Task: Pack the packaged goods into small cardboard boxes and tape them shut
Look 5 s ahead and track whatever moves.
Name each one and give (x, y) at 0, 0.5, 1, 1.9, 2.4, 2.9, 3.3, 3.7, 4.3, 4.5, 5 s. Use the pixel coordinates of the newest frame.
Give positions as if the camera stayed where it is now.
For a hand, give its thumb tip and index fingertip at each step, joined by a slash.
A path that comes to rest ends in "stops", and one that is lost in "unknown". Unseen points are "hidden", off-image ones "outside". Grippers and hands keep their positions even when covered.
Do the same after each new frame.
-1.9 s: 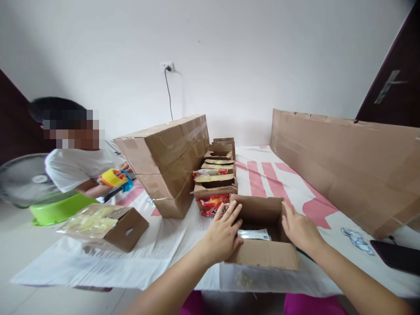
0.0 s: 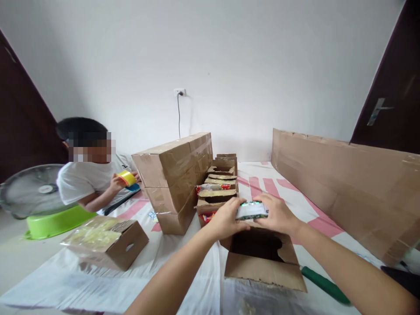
small open cardboard box: (262, 254) (262, 254) (262, 254) (253, 246) (220, 227) (215, 231) (222, 231) (209, 239) (215, 220) (215, 213) (216, 211)
green and white carton: (251, 211) (248, 185) (254, 186) (295, 265) (283, 259) (241, 269) (234, 267) (236, 277) (228, 246) (226, 237) (218, 233)
left hand: (246, 223)/(247, 201) (246, 189)/(246, 180) (247, 193)/(244, 178) (236, 261)/(235, 254) (190, 229)/(191, 228) (184, 234)/(185, 231) (198, 235)/(200, 232) (183, 239)/(182, 232) (208, 232)/(194, 220) (209, 224)/(196, 213) (209, 221)/(197, 214)
right hand: (257, 218)/(251, 201) (249, 185)/(250, 179) (259, 195)/(259, 182) (308, 282)/(303, 254) (291, 272)/(291, 251) (246, 284)/(249, 260) (239, 276)/(243, 257) (239, 284)/(241, 263) (230, 247)/(236, 236) (230, 240)/(235, 228) (223, 236)/(229, 228)

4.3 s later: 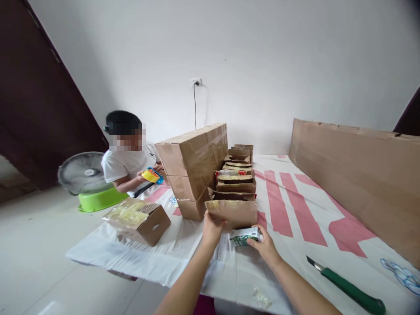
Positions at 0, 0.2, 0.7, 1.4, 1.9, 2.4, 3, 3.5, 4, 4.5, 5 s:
small open cardboard box: (232, 210) (232, 203) (233, 202) stops
green and white carton: (245, 236) (243, 228) (234, 223) (230, 220) stops
small taped cardboard box with torn flap: (139, 221) (139, 221) (139, 221) (139, 221) (142, 224) (234, 240) (277, 243) (281, 248) (283, 247) (283, 248) (279, 249)
green utility knife: (348, 287) (348, 287) (348, 287) (348, 287) (348, 287) (348, 287) (348, 287) (348, 287) (348, 287) (346, 246) (290, 236)
left hand: (224, 220)/(211, 208) (225, 214)/(212, 202) (224, 210)/(213, 202) (176, 228)/(166, 222) (152, 224)/(153, 219) (255, 247)/(256, 246) (254, 244)/(255, 233) (254, 244)/(251, 234) (265, 245)/(265, 243) stops
right hand: (247, 237)/(252, 228) (245, 231)/(250, 220) (239, 226)/(245, 219) (250, 258)/(252, 257) (255, 272)/(256, 277) (263, 306)/(268, 250) (307, 272)/(307, 238) (312, 255)/(314, 243) (327, 262)/(321, 252) (348, 261)/(345, 249) (302, 247)/(286, 236)

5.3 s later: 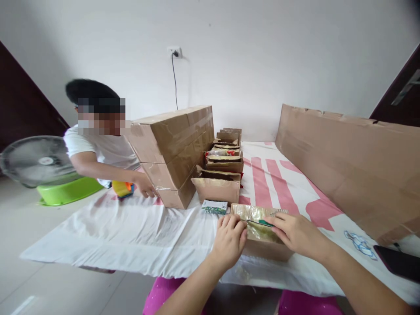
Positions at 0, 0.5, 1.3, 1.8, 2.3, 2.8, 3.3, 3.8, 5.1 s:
small taped cardboard box with torn flap: (261, 232) (261, 232) (261, 233) (263, 232) (266, 232) (267, 238) (264, 237) (269, 239) (267, 241)
green utility knife: (264, 223) (263, 222) (260, 222) (277, 224) (309, 228) (307, 244) (324, 265) stops
left hand: (244, 229)/(247, 227) (243, 229)/(247, 228) (244, 230)/(247, 228) (244, 230)/(247, 230) (247, 235)/(250, 225) (246, 264)/(254, 259) (250, 241)/(254, 238) (249, 239)/(245, 224) (246, 244)/(231, 209)
right hand: (274, 227)/(263, 221) (276, 225)/(265, 220) (270, 223)/(265, 226) (296, 226)/(286, 230) (316, 231)/(309, 225) (307, 235)/(302, 230) (278, 244)/(270, 238) (293, 233)/(290, 235) (280, 242)/(265, 223)

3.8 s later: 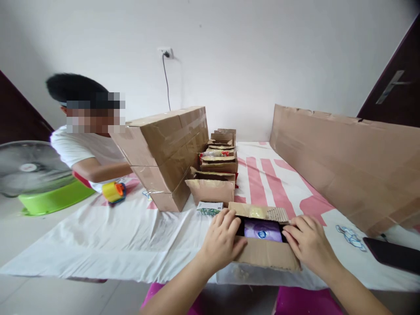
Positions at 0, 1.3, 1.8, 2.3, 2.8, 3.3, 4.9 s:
small taped cardboard box with torn flap: (262, 238) (259, 243) (257, 242) (262, 248) (278, 266) stops
purple tissue pack: (262, 231) (258, 232) (252, 229) (266, 218) (267, 226) (256, 227) (265, 208)
left hand: (244, 239)/(239, 224) (241, 244)/(226, 210) (242, 245)/(227, 213) (237, 241)/(225, 211) (250, 244)/(239, 201) (241, 234)/(231, 201) (246, 230)/(233, 192)
right hand: (286, 230)/(284, 232) (275, 240)/(260, 222) (267, 234)/(253, 217) (274, 223)/(272, 199) (273, 233)/(273, 204) (265, 239)/(262, 211) (271, 224)/(265, 193)

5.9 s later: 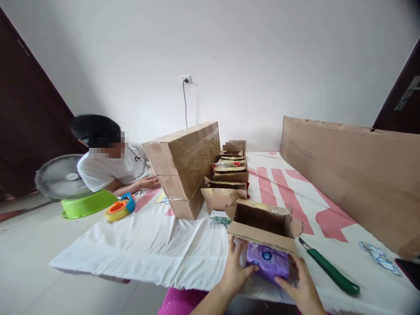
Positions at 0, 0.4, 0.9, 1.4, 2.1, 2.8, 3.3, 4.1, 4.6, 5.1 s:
small taped cardboard box with torn flap: (262, 227) (258, 226) (237, 234) (215, 223) (215, 224) (226, 205) (230, 194) (229, 198) stops
purple tissue pack: (268, 262) (260, 265) (242, 287) (206, 267) (211, 266) (229, 231) (234, 217) (234, 220) (224, 217) (222, 217)
left hand: (256, 267)/(248, 244) (251, 266)/(243, 249) (224, 292)/(216, 268) (192, 257)/(192, 249) (201, 260)/(195, 247) (228, 230)/(216, 222) (233, 215)/(223, 208) (228, 223)/(218, 209) (221, 220)/(209, 209) (143, 219)/(134, 213)
right hand: (281, 271)/(287, 254) (276, 272)/(281, 255) (258, 291)/(264, 267) (227, 295)/(228, 261) (247, 234)/(244, 231) (352, 254)/(348, 252) (392, 264)/(388, 264) (242, 240)/(243, 223) (231, 239)/(234, 222) (242, 267)/(240, 261)

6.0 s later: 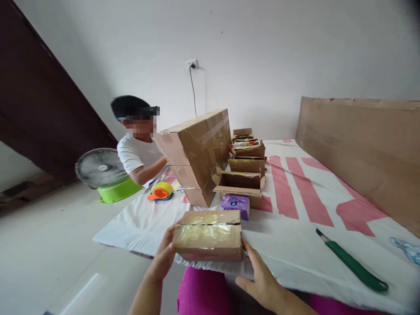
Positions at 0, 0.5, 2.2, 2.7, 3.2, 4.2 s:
small taped cardboard box: (209, 235) (285, 235) (278, 234) (278, 234) (278, 234) (272, 234)
left hand: (174, 241)/(180, 226) (229, 228)/(251, 217) (284, 285)/(295, 293) (275, 274)/(286, 279) unknown
right hand: (240, 278)/(244, 240) (305, 253)/(311, 248) (293, 282)/(297, 292) outside (418, 259)/(419, 255) (312, 260)/(311, 245)

